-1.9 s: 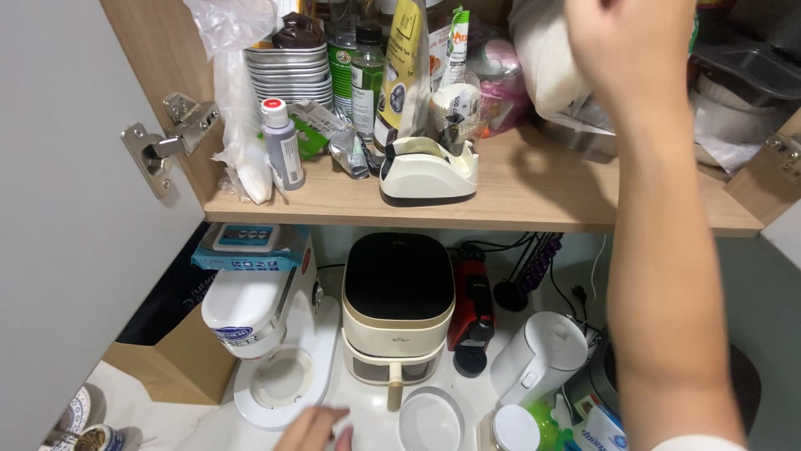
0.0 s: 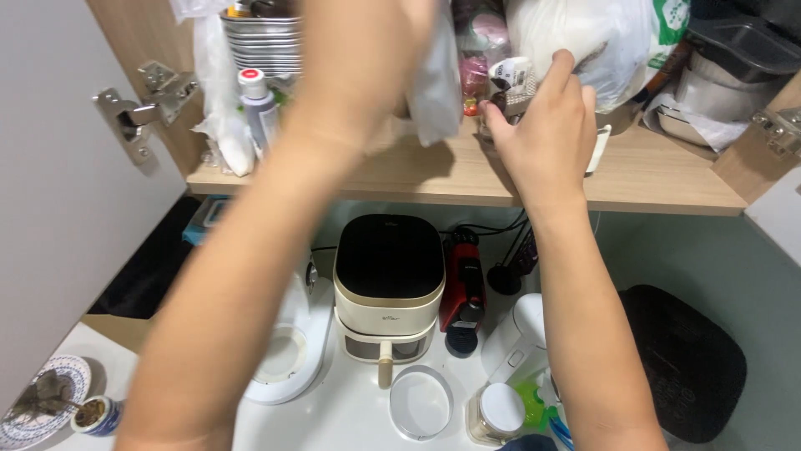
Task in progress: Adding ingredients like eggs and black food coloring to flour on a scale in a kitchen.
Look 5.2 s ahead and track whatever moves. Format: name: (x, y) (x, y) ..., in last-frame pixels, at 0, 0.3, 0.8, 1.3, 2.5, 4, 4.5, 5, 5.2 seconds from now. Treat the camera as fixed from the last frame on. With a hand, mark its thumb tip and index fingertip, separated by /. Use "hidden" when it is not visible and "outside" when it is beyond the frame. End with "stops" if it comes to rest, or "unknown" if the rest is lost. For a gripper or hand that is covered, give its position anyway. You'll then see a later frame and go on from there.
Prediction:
yellow tea pouch: hidden (469, 4) (475, 61) stops
clear cup of small baking tools: (511, 94) (519, 82) (523, 107) stops
red food coloring bottle: (259, 110) (259, 110) (259, 110) (212, 101) (250, 92) (261, 98) stops
crumpled silver foil packet: (342, 102) (342, 102) (342, 102) (294, 78) (347, 90) (376, 133) (376, 189) stops
green and silver sachet: (312, 101) (312, 101) (312, 101) (312, 101) (312, 101) (320, 133) (317, 168) stops
small black sachet: (373, 124) (373, 124) (373, 124) hidden (384, 116) (404, 119) (414, 173) stops
right hand: (487, 109)/(557, 56) (499, 97)/(571, 41) (518, 93)/(539, 83) (313, 120)/(318, 73) (371, 118)/(386, 108) (377, 167)/(393, 146) (481, 336)/(512, 298) outside outside

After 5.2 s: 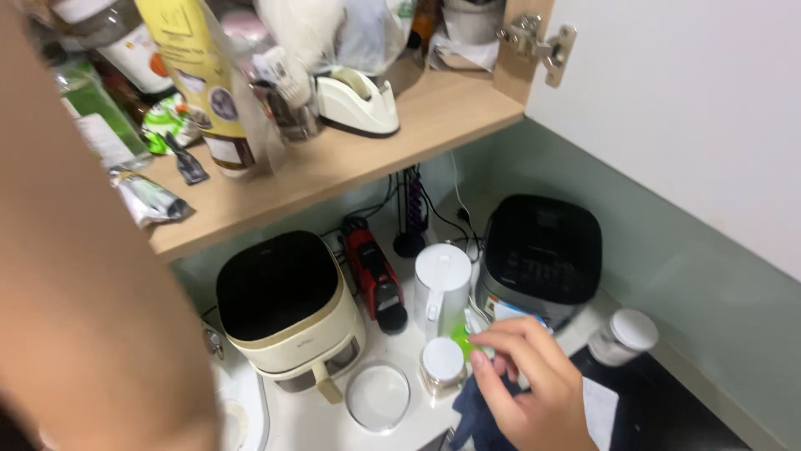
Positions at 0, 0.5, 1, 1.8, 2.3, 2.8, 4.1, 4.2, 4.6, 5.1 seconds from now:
black food coloring bottle: hidden (492, 304) (474, 298) (353, 420) hidden hidden outside outside outside (633, 438)
brown food coloring bottle: hidden (515, 287) (524, 307) hidden hidden hidden hidden hidden hidden hidden
left hand: (370, 79)/(337, 28) (488, 319)/(506, 296) (469, 328)/(474, 280) (372, 438)/(354, 397) unknown
right hand: (478, 356)/(480, 341) (535, 335)/(539, 301) (546, 331)/(520, 291) outside unknown

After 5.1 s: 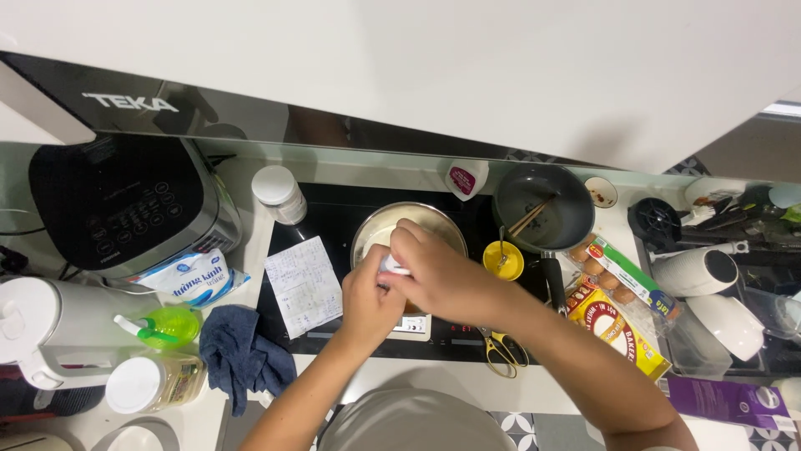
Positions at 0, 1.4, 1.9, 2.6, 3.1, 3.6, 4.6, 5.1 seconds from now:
black food coloring bottle: (394, 264) (405, 240) (403, 241) (398, 229) (407, 246) (403, 247) (404, 247) (370, 240)
left hand: (400, 275)/(395, 255) (395, 254)/(400, 230) (389, 254)/(396, 234) (402, 243)/(397, 219) (380, 253)/(391, 243) (376, 258)/(385, 244) (377, 257)/(389, 239) (382, 252)/(376, 228)
right hand: (386, 283)/(404, 262) (488, 331)/(494, 347) (448, 359)/(461, 379) (453, 348)/(461, 369) stops

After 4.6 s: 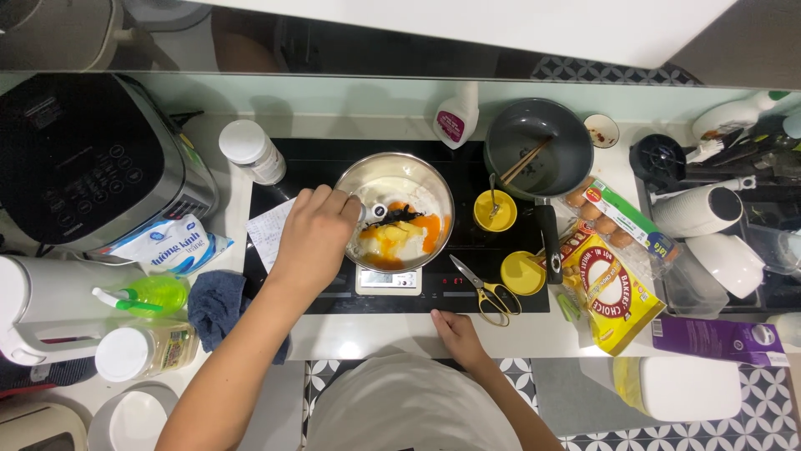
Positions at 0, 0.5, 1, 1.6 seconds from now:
black food coloring bottle: (370, 213) (333, 207) (337, 210) (269, 222)
left hand: (341, 225)/(354, 205) (346, 219)/(338, 193) (351, 225)/(339, 200) (286, 227)/(271, 219)
right hand: (434, 314)/(441, 334) (434, 313)/(443, 334) (434, 315)/(443, 336) (452, 297)/(455, 314)

